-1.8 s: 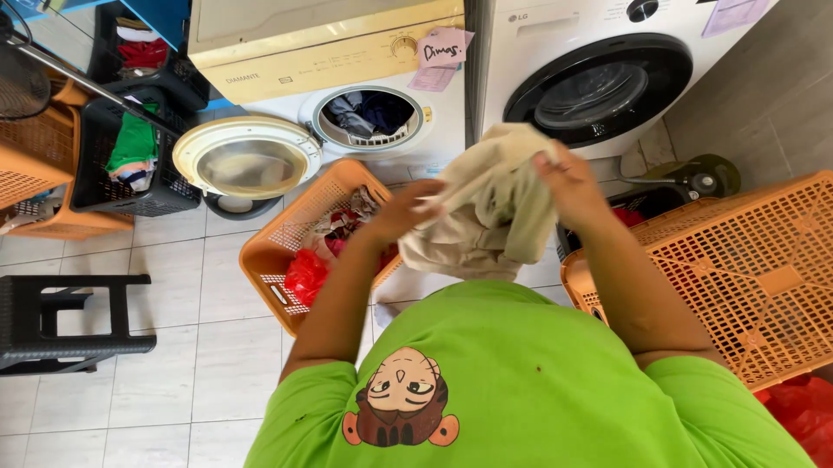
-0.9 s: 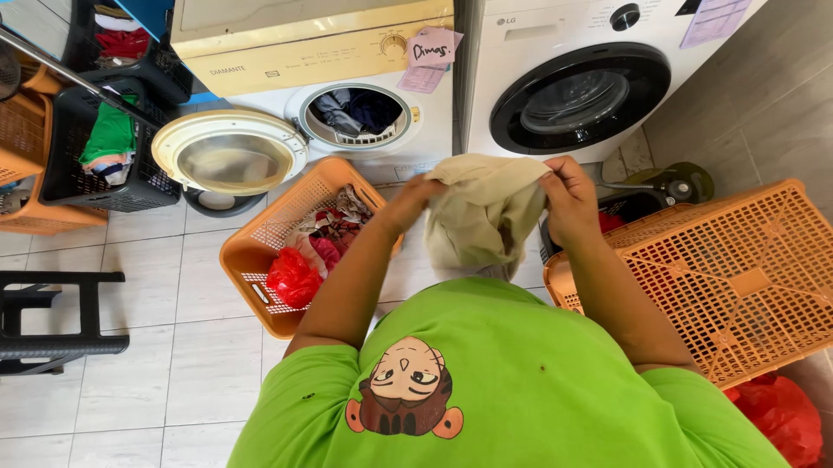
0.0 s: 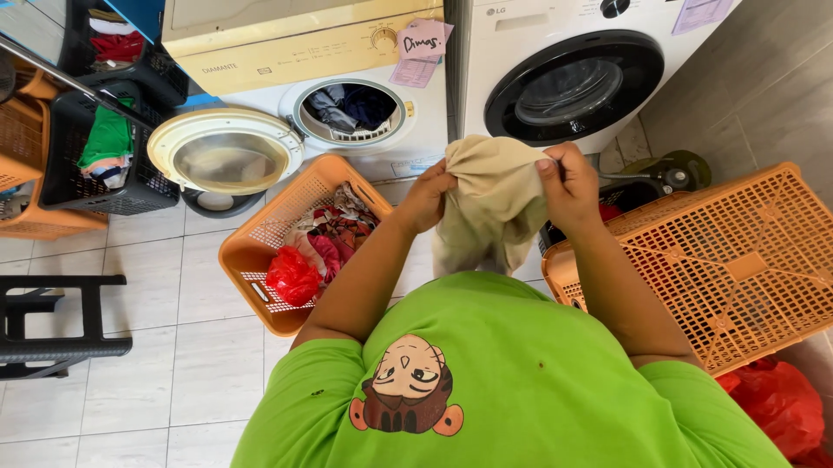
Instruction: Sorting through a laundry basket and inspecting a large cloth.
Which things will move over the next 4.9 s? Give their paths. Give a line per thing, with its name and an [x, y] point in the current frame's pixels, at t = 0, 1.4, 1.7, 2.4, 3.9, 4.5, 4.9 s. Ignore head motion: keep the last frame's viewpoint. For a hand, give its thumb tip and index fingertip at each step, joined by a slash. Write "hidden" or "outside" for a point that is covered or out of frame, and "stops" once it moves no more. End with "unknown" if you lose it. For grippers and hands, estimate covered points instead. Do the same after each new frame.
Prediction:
beige garment: [489, 199] [458, 202] [474, 203] [477, 194] [497, 176] [483, 201] [462, 212]
left hand: [458, 183]/[471, 158] [446, 175]/[449, 168] [448, 185]/[450, 170] [449, 184]/[459, 176] [444, 214]/[450, 188] [461, 166]/[474, 154] [470, 182]/[475, 146]
right hand: [545, 154]/[543, 160] [498, 219]/[502, 196] [535, 180]/[531, 167] [558, 158]/[549, 142] [557, 144]/[536, 137] [522, 182]/[535, 173] [496, 185]/[494, 191]

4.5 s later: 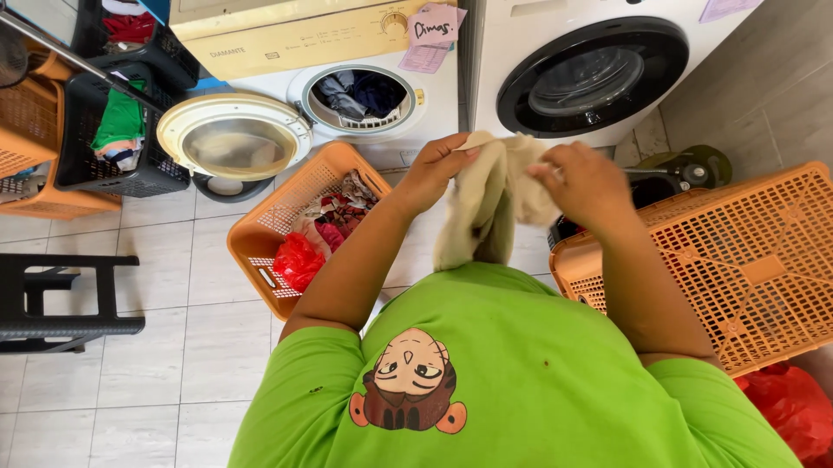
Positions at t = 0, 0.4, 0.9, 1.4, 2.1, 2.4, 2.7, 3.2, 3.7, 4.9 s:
beige garment: [491, 192] [469, 203] [501, 208] [481, 206] [495, 205] [499, 208] [482, 200] [492, 168] [486, 163] [471, 216]
left hand: [470, 156]/[484, 144] [478, 172]/[485, 136] [473, 191]/[487, 170] [476, 172]/[481, 144] [478, 183]/[484, 156] [469, 182]/[479, 164] [476, 177]/[485, 156] [382, 157]/[392, 131] [394, 176]/[392, 135] [474, 188]/[452, 121]
right hand: [532, 174]/[546, 166] [505, 177]/[503, 182] [537, 150]/[531, 159] [498, 201]/[505, 180] [528, 169]/[522, 157] [523, 170]/[536, 150] [504, 193]/[513, 179] [676, 113]/[673, 105] [654, 125]/[669, 96] [496, 191]/[483, 165]

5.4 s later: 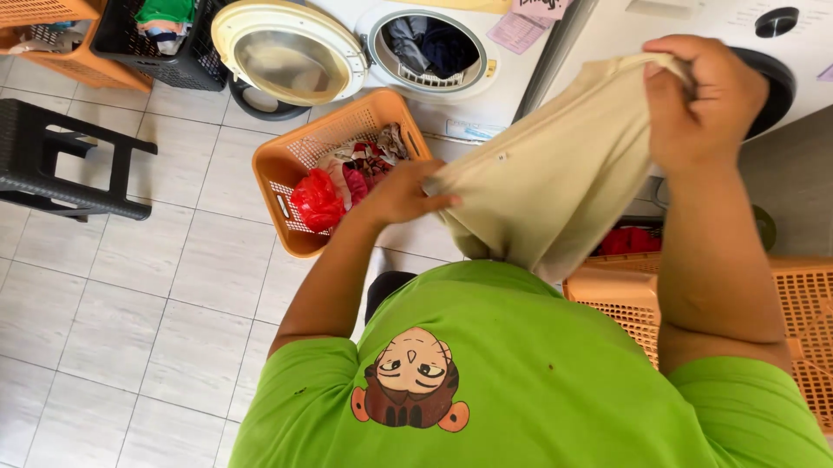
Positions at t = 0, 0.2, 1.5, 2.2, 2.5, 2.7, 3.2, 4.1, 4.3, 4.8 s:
beige garment: [553, 175] [512, 173] [301, 155] [311, 102] [297, 102] [294, 121] [330, 131] [258, 72] [260, 74] [309, 137]
left hand: [455, 203]/[451, 185] [400, 165]/[388, 155] [297, 127]/[300, 75] [219, 81]/[201, 16] [207, 71]/[202, 33] [225, 100]/[229, 77] [331, 110]/[346, 107] outside outside [226, 56]/[222, 45]
right hand: [652, 68]/[647, 50] [654, 60]/[659, 53] [364, 139]/[362, 132] [431, 99]/[432, 99] [432, 115]/[429, 110] [380, 111]/[365, 101] [339, 133]/[372, 105] [498, 117]/[493, 106] [503, 114]/[510, 126] [425, 132]/[432, 100]

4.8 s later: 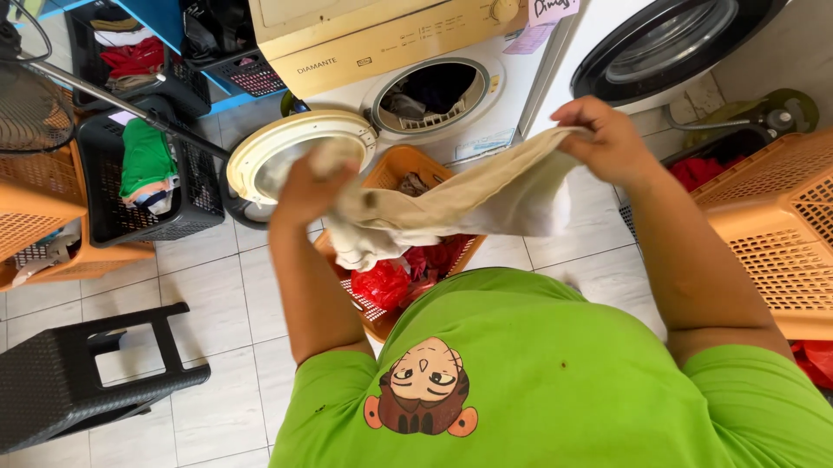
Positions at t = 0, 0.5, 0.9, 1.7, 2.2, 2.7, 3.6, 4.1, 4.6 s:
beige garment: [449, 202] [486, 212] [465, 216] [411, 179] [453, 177] [495, 209] [489, 208] [448, 196] [430, 183]
left hand: [352, 167]/[334, 162] [460, 165]/[460, 165] [445, 182]/[450, 156] [274, 131]/[256, 134] [332, 150]/[325, 132] [447, 176]/[448, 172] [486, 182]/[478, 164] [380, 116]/[379, 117] [282, 127]/[284, 129]
right hand: [557, 146]/[554, 117] [485, 209]/[491, 173] [508, 199]/[512, 186] [565, 145]/[562, 148] [557, 138]/[557, 149] [531, 180]/[530, 165] [484, 185]/[507, 139] [508, 223]/[498, 206] [540, 174]/[543, 168]

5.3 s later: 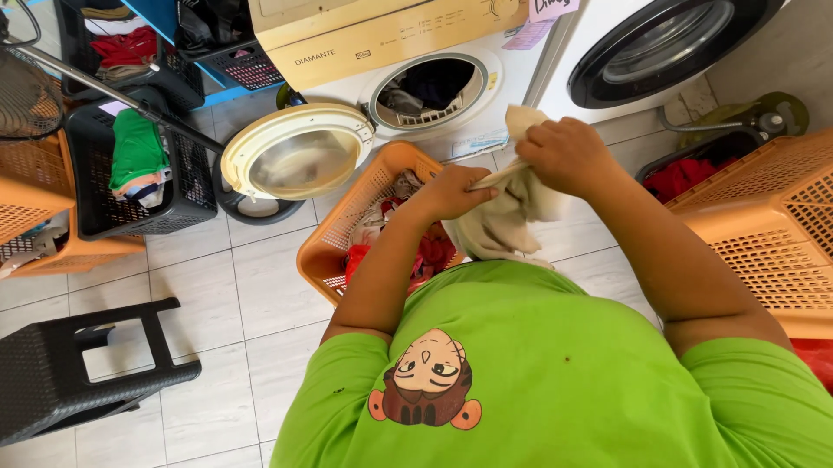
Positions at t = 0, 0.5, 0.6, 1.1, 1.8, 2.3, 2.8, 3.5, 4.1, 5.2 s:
beige garment: [505, 202] [483, 171] [483, 162] [455, 171] [488, 175] [476, 171] [458, 169] [499, 180] [539, 171] [601, 141]
left hand: [495, 194]/[490, 192] [451, 150]/[470, 143] [448, 151]/[469, 138] [399, 145]/[424, 125] [447, 168]/[427, 152] [430, 163]/[396, 115] [363, 148]/[341, 115] [432, 199]/[425, 174] [512, 189]/[520, 138] [499, 141]/[500, 138]
right hand: [526, 159]/[528, 148] [511, 202]/[525, 164] [502, 208]/[508, 175] [502, 177]/[493, 176] [547, 132]/[540, 142] [561, 131]/[538, 167] [589, 185]/[588, 164] [551, 145]/[534, 117] [602, 124]/[598, 112] [656, 79]/[653, 74]

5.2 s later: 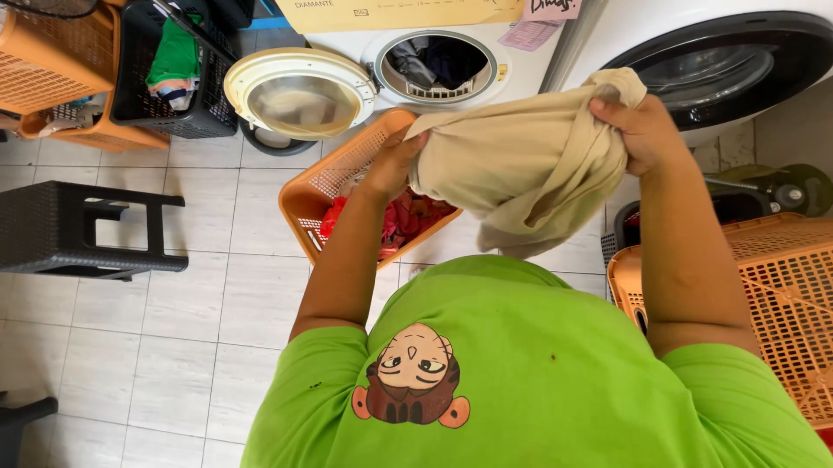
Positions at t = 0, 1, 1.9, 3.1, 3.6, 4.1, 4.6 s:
beige garment: [527, 159] [491, 149] [521, 142] [525, 159] [546, 155] [524, 165] [586, 124]
left hand: [424, 132]/[433, 130] [426, 185]/[404, 121] [456, 108]/[447, 85] [439, 122]/[444, 100] [507, 173]/[501, 130] [523, 107]/[510, 117] [469, 163]/[472, 159]
right hand: [594, 108]/[599, 102] [575, 111]/[566, 117] [612, 94]/[624, 94] [601, 127]/[584, 128] [634, 122]/[595, 114] [533, 197]/[546, 125] [645, 99]/[644, 70]

